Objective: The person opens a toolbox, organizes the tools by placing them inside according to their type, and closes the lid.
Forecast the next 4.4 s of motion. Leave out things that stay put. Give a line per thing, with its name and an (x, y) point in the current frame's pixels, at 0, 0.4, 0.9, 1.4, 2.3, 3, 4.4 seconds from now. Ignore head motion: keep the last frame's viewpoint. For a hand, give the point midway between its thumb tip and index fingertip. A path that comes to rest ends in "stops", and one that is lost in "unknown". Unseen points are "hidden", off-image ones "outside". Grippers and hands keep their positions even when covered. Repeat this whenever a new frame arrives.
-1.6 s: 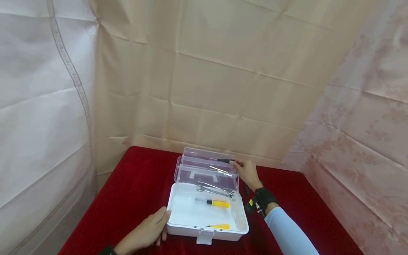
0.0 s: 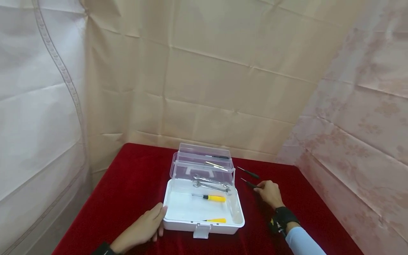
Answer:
black-handled screwdriver: (251, 184) (253, 177) (250, 171) (247, 169) (245, 165) (242, 162) (234, 156)
right hand: (257, 189) (257, 181) (256, 176) (253, 172) (249, 169) (245, 166) (239, 160)

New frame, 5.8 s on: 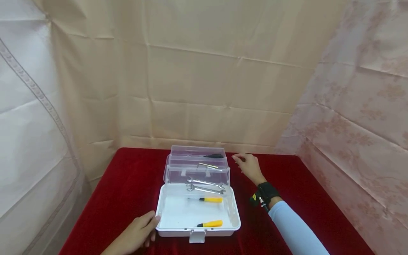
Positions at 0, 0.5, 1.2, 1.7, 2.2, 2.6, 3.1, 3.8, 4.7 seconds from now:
black-handled screwdriver: (246, 169) (246, 167) (251, 171) (251, 166) (249, 164) (249, 163) (248, 162) (244, 158) (240, 156)
right hand: (233, 158) (250, 172) (258, 176) (257, 171) (256, 170) (255, 169) (254, 167) (250, 163) (245, 162)

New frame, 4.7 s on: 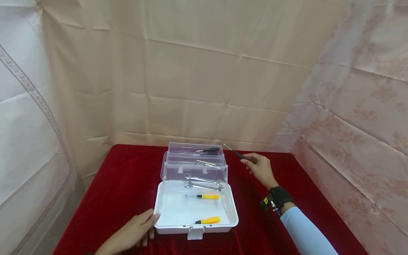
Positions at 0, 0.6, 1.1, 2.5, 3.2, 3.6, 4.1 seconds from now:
black-handled screwdriver: (237, 154) (229, 152) (222, 151) (210, 150) stops
right hand: (243, 159) (235, 158) (228, 155) (213, 150) (224, 153) (223, 169) (223, 170)

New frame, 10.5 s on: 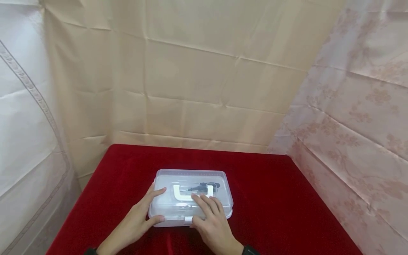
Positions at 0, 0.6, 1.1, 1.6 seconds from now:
left hand: (167, 203) (163, 208) (160, 211) (162, 207)
right hand: (194, 223) (220, 203) (213, 207) (215, 203)

